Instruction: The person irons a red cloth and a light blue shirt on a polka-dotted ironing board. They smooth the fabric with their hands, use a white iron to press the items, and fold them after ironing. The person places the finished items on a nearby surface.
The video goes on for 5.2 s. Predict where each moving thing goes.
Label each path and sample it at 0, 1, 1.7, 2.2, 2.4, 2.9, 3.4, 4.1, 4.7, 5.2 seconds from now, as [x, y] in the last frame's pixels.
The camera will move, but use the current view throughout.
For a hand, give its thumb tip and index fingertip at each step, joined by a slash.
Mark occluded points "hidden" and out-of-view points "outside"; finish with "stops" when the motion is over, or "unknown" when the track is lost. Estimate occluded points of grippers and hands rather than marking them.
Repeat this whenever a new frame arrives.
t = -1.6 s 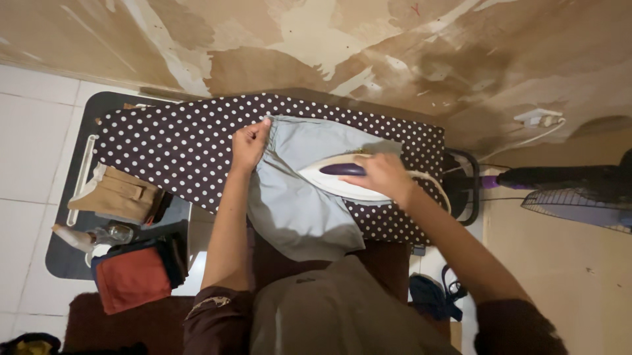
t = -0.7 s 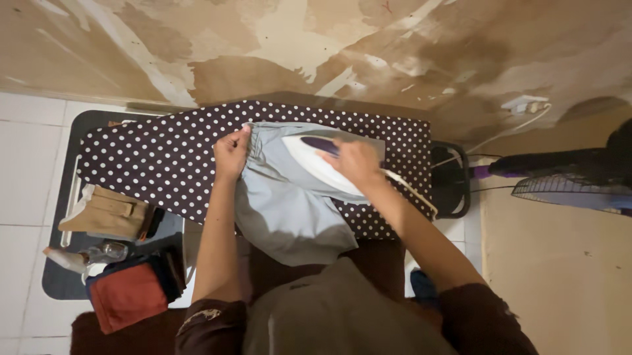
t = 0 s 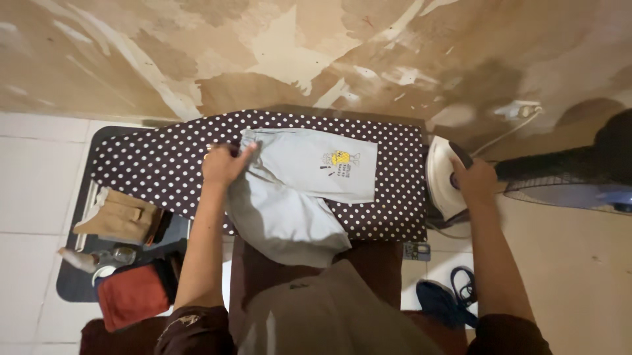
light blue shorts: [299, 185] [324, 169] [345, 151] [345, 147] [357, 114] [348, 170] [346, 176] [350, 173] [346, 168] [331, 162]
left hand: [255, 149]/[234, 151] [329, 141]/[333, 109] [312, 108]/[341, 115] [321, 100]/[360, 90] [297, 111]/[331, 106] [287, 153]/[281, 139] [294, 201]/[300, 192] [296, 161]/[285, 154] [296, 164]/[270, 160] [284, 158]/[257, 157]
right hand: [451, 160]/[468, 166] [369, 132]/[369, 112] [378, 154]/[388, 115] [373, 155]/[377, 140] [398, 146]/[410, 136] [367, 179]/[367, 176] [391, 173]/[389, 170] [403, 156]/[404, 154] [401, 161]/[398, 161] [369, 184]/[355, 192]

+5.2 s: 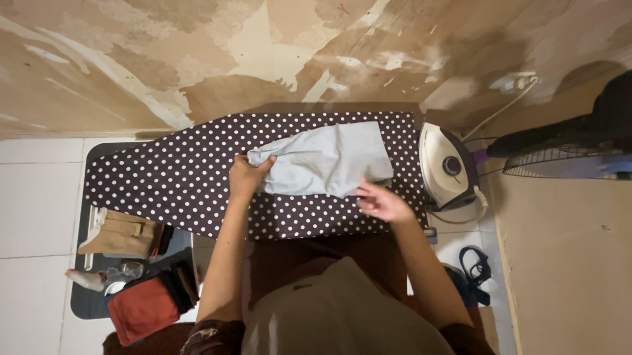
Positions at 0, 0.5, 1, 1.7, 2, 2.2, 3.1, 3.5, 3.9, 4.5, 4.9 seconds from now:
white and purple iron: [447, 167] [447, 167] [447, 167] [447, 167] [447, 167] [447, 167] [383, 148] [304, 178] [350, 179] [356, 179] [310, 173]
light blue shorts: [322, 161] [325, 168] [325, 169] [317, 172] [317, 172] [317, 172] [312, 173] [305, 174] stops
left hand: [274, 159]/[248, 161] [278, 161]/[250, 154] [266, 155]/[257, 157] [320, 190]/[314, 161] [318, 197]/[297, 161] [317, 193]/[297, 157] [260, 172]/[245, 172] [249, 174]/[240, 175] [249, 178]/[243, 175] [247, 177]/[241, 176] [245, 175]/[245, 181]
right hand: [363, 178]/[351, 188] [371, 187]/[368, 193] [386, 181]/[380, 188] [331, 168]/[333, 149] [333, 185]/[353, 144] [362, 170]/[381, 137] [375, 143]/[393, 131] [284, 187]/[296, 167] [339, 190]/[353, 171] [344, 184]/[358, 166] [296, 179]/[313, 160]

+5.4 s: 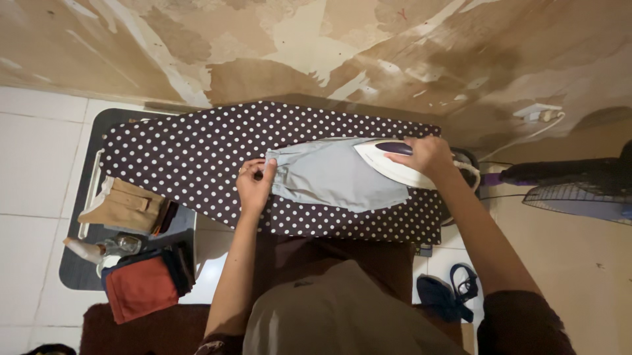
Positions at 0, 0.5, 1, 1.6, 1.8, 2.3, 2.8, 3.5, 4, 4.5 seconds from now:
white and purple iron: [403, 163] [343, 163] [373, 178] [405, 193] [384, 194] [360, 187] [329, 170] [428, 168] [436, 167] [436, 167]
light blue shorts: [336, 174] [335, 175] [334, 172] [336, 174] [334, 173] [333, 172] [333, 174] [340, 171] [338, 177] [331, 128]
left hand: [273, 163]/[271, 170] [272, 162]/[270, 169] [274, 163]/[270, 168] [274, 163]/[270, 170] [273, 163]/[269, 168] [272, 163]/[269, 168] [267, 162]/[265, 167] [292, 150]/[261, 145] [295, 174]/[295, 153] [255, 139]/[272, 129]
right hand: [386, 157]/[404, 145] [330, 165]/[344, 146] [361, 183]/[374, 166] [394, 207]/[408, 188] [372, 204]/[386, 183] [347, 191]/[362, 175] [313, 176]/[331, 159] [425, 144]/[442, 151] [378, 160]/[366, 130] [398, 165]/[399, 155]

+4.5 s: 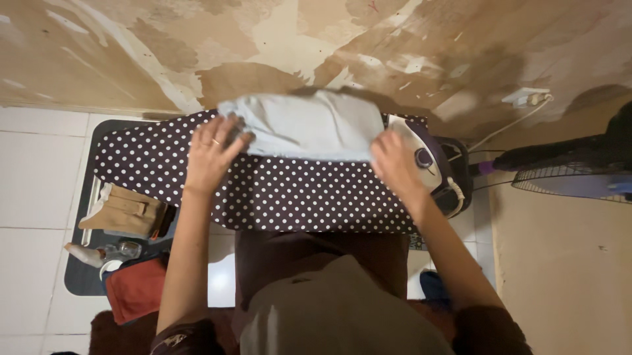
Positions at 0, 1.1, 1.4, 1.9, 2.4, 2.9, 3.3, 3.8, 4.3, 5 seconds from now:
light blue shorts: [304, 126] [300, 154] [301, 157] [299, 159] [299, 159] [299, 159] [298, 157] [301, 161] stops
left hand: [232, 142]/[247, 131] [235, 153]/[220, 150] [233, 155]/[221, 147] [297, 158]/[279, 133] [285, 154]/[261, 133] [343, 201]/[338, 166] [332, 138]/[333, 150] [259, 135]/[255, 132] [234, 137]/[225, 141] [251, 143]/[225, 140]
right hand: [376, 160]/[376, 150] [351, 192]/[353, 188] [346, 193]/[346, 189] [331, 157]/[339, 136] [329, 165]/[349, 140] [402, 155]/[414, 139] [393, 153]/[387, 149] [377, 163]/[362, 166] [359, 166]/[364, 168] [361, 186]/[360, 186]

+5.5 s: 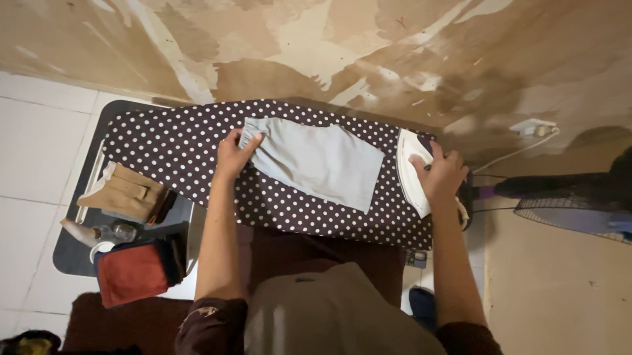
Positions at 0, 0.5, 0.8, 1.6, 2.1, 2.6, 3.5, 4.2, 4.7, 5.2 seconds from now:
white and purple iron: [425, 173] [392, 172] [332, 182] [330, 176] [360, 167] [321, 153] [315, 166] [403, 187] [435, 191] [420, 180]
left hand: [261, 138]/[250, 137] [254, 144]/[246, 136] [254, 146]/[248, 138] [250, 143]/[249, 138] [249, 143]/[246, 140] [250, 143]/[247, 138] [249, 142]/[247, 138] [248, 140]/[246, 135] [316, 134]/[316, 108] [322, 165]/[330, 138]
right hand: [415, 157]/[435, 142] [389, 162]/[391, 144] [317, 175]/[313, 159] [314, 168]/[311, 154] [347, 149]/[349, 134] [304, 139]/[303, 125] [297, 153]/[295, 138] [396, 174]/[399, 158] [436, 168]/[447, 158] [407, 155]/[422, 134]

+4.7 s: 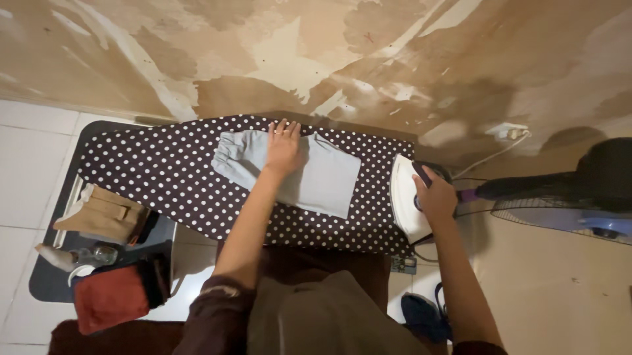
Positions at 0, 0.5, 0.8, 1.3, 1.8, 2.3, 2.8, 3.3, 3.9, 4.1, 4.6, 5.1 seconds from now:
white and purple iron: [417, 198] [402, 188] stops
light blue shorts: [291, 171] [289, 178] [285, 178] [288, 179] [288, 178] [280, 180] [273, 181] [262, 174] [262, 174] [262, 179] [214, 211] [106, 311]
left hand: [298, 148]/[297, 124] [305, 178]/[312, 152] [318, 188]/[314, 158] [319, 233]/[313, 170] [326, 211]/[311, 173] [279, 193]/[292, 190] [268, 198]/[251, 189] [282, 189]/[266, 165] [277, 186]/[261, 162] [264, 181]/[233, 168] [215, 206]/[208, 202] [123, 323]/[120, 311]
right hand: [414, 177]/[424, 166] [385, 165]/[397, 145] [336, 188]/[341, 164] [351, 180]/[355, 166] [340, 159]/[335, 155] [299, 157]/[303, 164] [287, 155]/[297, 161] [283, 155]/[286, 145] [277, 172]/[276, 149] [282, 170]/[279, 149] [233, 184]/[225, 168] [147, 263]/[142, 253]

